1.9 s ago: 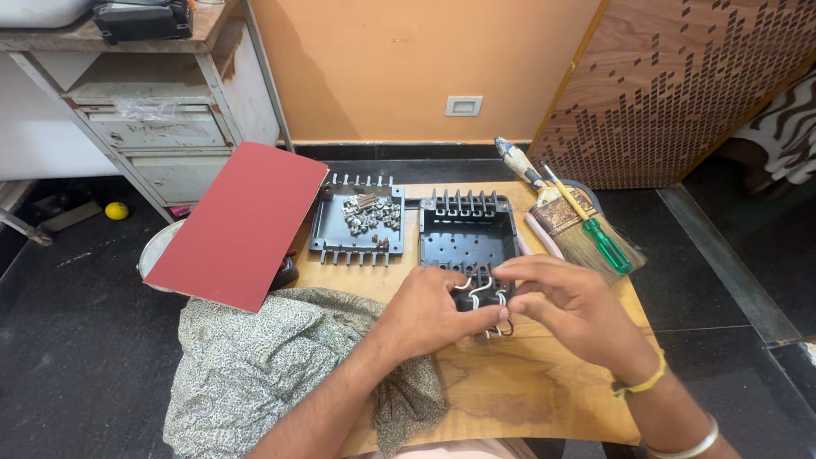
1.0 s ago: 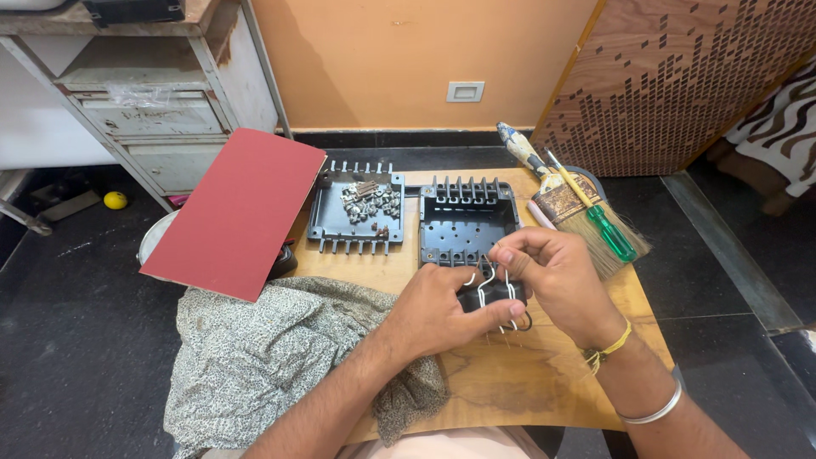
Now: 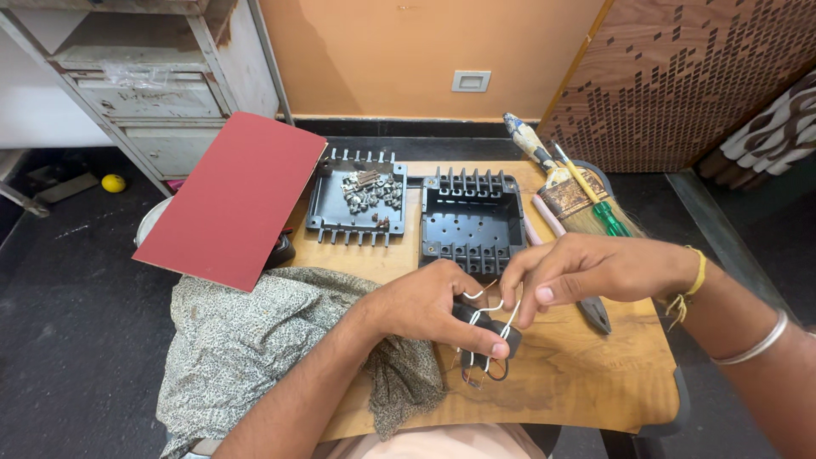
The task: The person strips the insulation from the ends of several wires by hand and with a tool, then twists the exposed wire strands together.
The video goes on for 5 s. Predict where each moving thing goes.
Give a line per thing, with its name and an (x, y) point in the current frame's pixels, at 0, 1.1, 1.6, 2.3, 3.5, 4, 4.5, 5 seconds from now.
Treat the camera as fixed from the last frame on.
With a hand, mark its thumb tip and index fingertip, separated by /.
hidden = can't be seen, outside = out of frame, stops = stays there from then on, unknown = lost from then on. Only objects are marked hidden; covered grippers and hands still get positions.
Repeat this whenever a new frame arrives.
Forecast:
black coil assembly with white wires: (486, 331) (479, 354) (475, 349) (468, 332) (466, 313) (462, 278) (460, 272) (470, 259)
left hand: (498, 357)/(474, 339) (486, 384)/(454, 360) (480, 380)/(444, 349) (477, 359)/(444, 334) (474, 337)/(443, 320) (486, 277)/(461, 286) (467, 254)/(474, 269) (493, 255)/(479, 270)
right hand: (543, 299)/(532, 331) (521, 329)/(552, 319) (533, 310)/(499, 336) (546, 305)/(494, 319) (528, 269)/(488, 288) (493, 300)/(492, 295) (493, 292)/(495, 297) (501, 276)/(507, 304)

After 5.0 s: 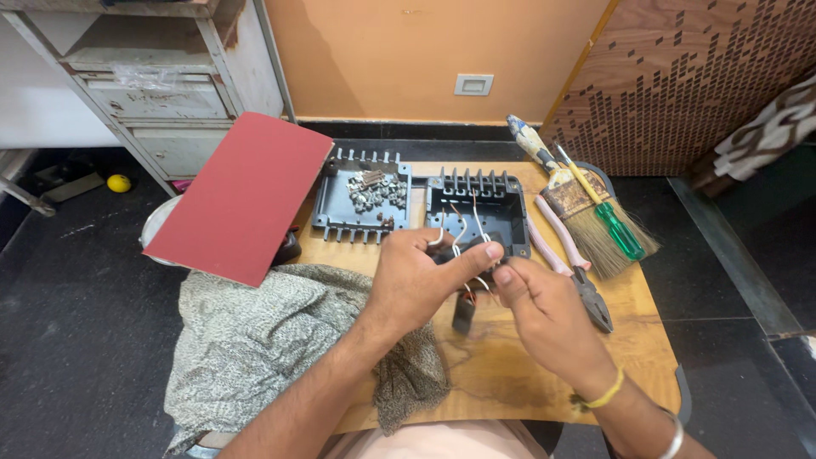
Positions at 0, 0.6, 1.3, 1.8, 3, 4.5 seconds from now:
black coil assembly with white wires: (471, 255) (467, 238) (458, 226) (457, 224) (487, 271) (498, 267)
left hand: (493, 250)/(479, 265) (479, 216)/(465, 257) (468, 206)/(451, 255) (471, 207)/(456, 256) (488, 259)/(489, 277) (502, 254)/(501, 271)
right hand: (501, 271)/(507, 299) (521, 272)/(502, 241) (513, 284)/(485, 228) (513, 289)/(486, 229) (535, 281)/(539, 281) (547, 279)/(544, 274)

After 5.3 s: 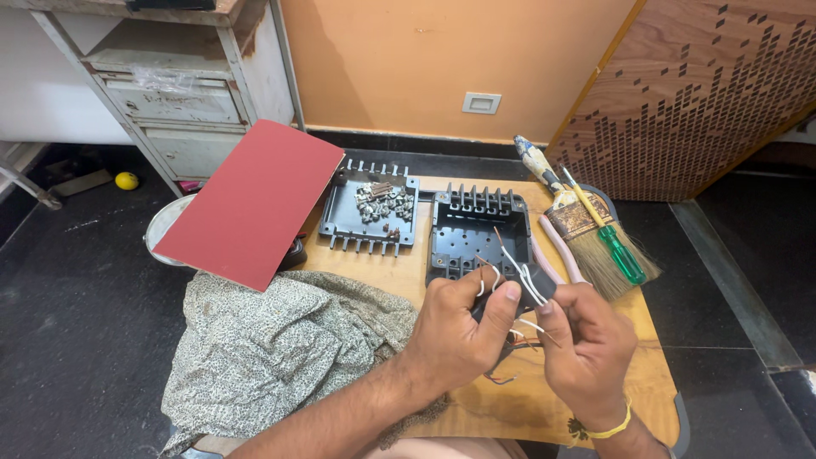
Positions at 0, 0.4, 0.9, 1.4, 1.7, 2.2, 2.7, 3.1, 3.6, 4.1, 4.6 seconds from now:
black coil assembly with white wires: (507, 296) (492, 258) (498, 259) (494, 269) (492, 260) (485, 256) (485, 256) (474, 242) (476, 246) (471, 238) (472, 233)
left hand: (511, 286)/(506, 310) (503, 259)/(480, 258) (511, 263)/(477, 275) (505, 273)/(470, 277) (506, 262)/(469, 269) (494, 257)/(453, 264) (510, 267)/(462, 265) (489, 241)/(456, 252) (497, 251)/(459, 246) (494, 223)/(475, 257) (495, 225)/(484, 252)
right hand: (544, 302)/(544, 308) (570, 253)/(554, 255) (538, 246)/(533, 257) (514, 260)/(530, 273) (532, 248)/(523, 261) (526, 245)/(518, 264) (515, 244)/(523, 271) (540, 235)/(520, 256) (516, 226)/(502, 258) (567, 236)/(542, 246) (582, 308)/(545, 313)

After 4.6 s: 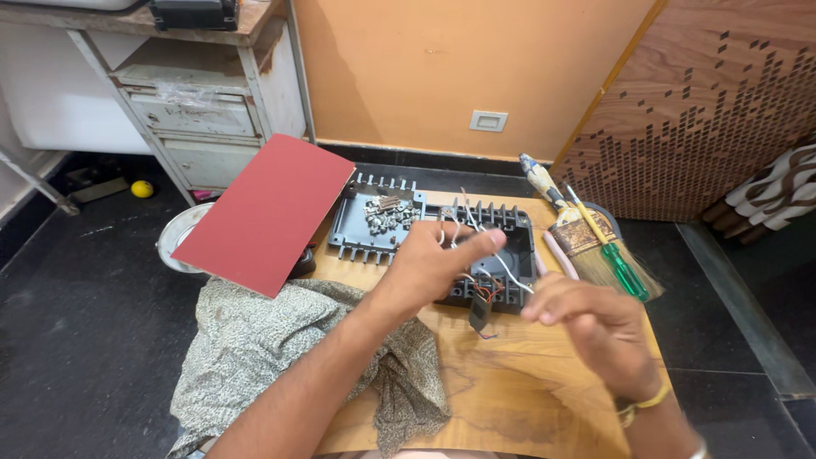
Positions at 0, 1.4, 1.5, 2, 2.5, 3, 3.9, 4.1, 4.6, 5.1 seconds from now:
black coil assembly with white wires: (474, 245) (496, 302) (496, 302) (494, 296) (482, 265) (479, 259) (482, 252) (483, 254) (470, 269) (465, 269)
left hand: (497, 238)/(487, 264) (526, 335)/(491, 289) (523, 334)/(492, 292) (528, 326)/(502, 295) (499, 255)/(495, 266) (501, 280)/(492, 261) (516, 285)/(501, 246) (514, 286)/(499, 259) (495, 297)/(484, 271) (485, 283)/(463, 263)
right hand: (580, 320)/(544, 324) (501, 259)/(515, 273) (493, 261)/(508, 271) (491, 269)/(505, 280) (513, 298)/(518, 281) (504, 275)/(510, 270) (515, 259)/(514, 264) (515, 260)/(512, 266) (498, 279)/(495, 286) (492, 279)/(493, 294)

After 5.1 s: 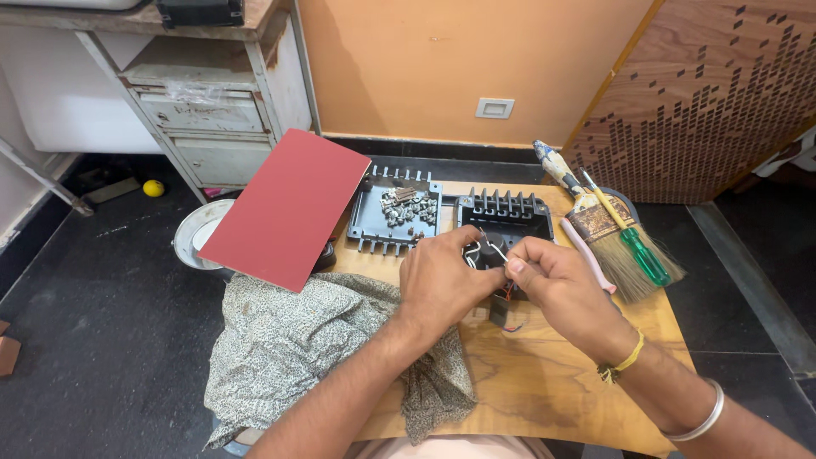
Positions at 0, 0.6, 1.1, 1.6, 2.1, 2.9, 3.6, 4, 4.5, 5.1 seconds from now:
black coil assembly with white wires: (485, 255) (492, 241) (492, 227) (499, 231) (513, 237) (510, 223) (500, 208) (501, 223) (502, 262) (493, 250)
left hand: (506, 268)/(482, 249) (507, 252)/(478, 241) (522, 240)/(490, 232) (526, 243)/(486, 238) (522, 244)/(494, 231) (527, 236)/(505, 223) (513, 206)/(475, 206) (530, 234)/(491, 221) (528, 302)/(507, 252) (510, 231)/(509, 236)
right hand: (511, 264)/(512, 279) (521, 250)/(528, 275) (542, 249)/(522, 244) (554, 251)/(533, 259) (547, 240)/(556, 274) (548, 247)/(533, 251) (551, 227)/(536, 251) (534, 214)/(538, 226) (523, 239)/(518, 233) (497, 202)/(512, 192)

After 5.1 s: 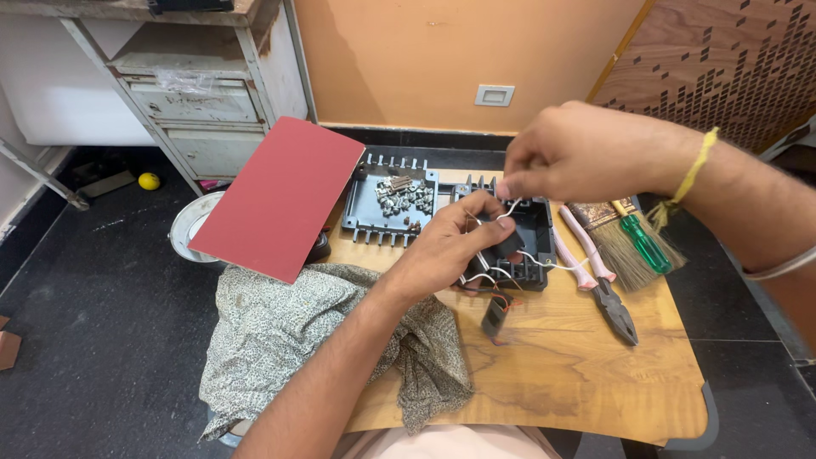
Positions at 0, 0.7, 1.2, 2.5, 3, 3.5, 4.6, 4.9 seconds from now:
black coil assembly with white wires: (491, 241) (472, 238) (468, 234) (489, 258) (491, 262) (491, 270) (497, 247) (499, 250)
left hand: (508, 221)/(507, 226) (483, 205)/(475, 221) (475, 202)/(465, 225) (516, 242)/(513, 243) (512, 245)/(511, 248) (508, 250)/(518, 249) (511, 225)/(510, 221) (511, 229)/(511, 220)
right hand: (494, 191)/(510, 180) (586, 223)/(555, 215) (589, 196)/(559, 202) (578, 183)/(564, 192) (647, 151)/(611, 164) (638, 142)/(609, 157) (572, 157)/(541, 160) (594, 144)/(559, 149)

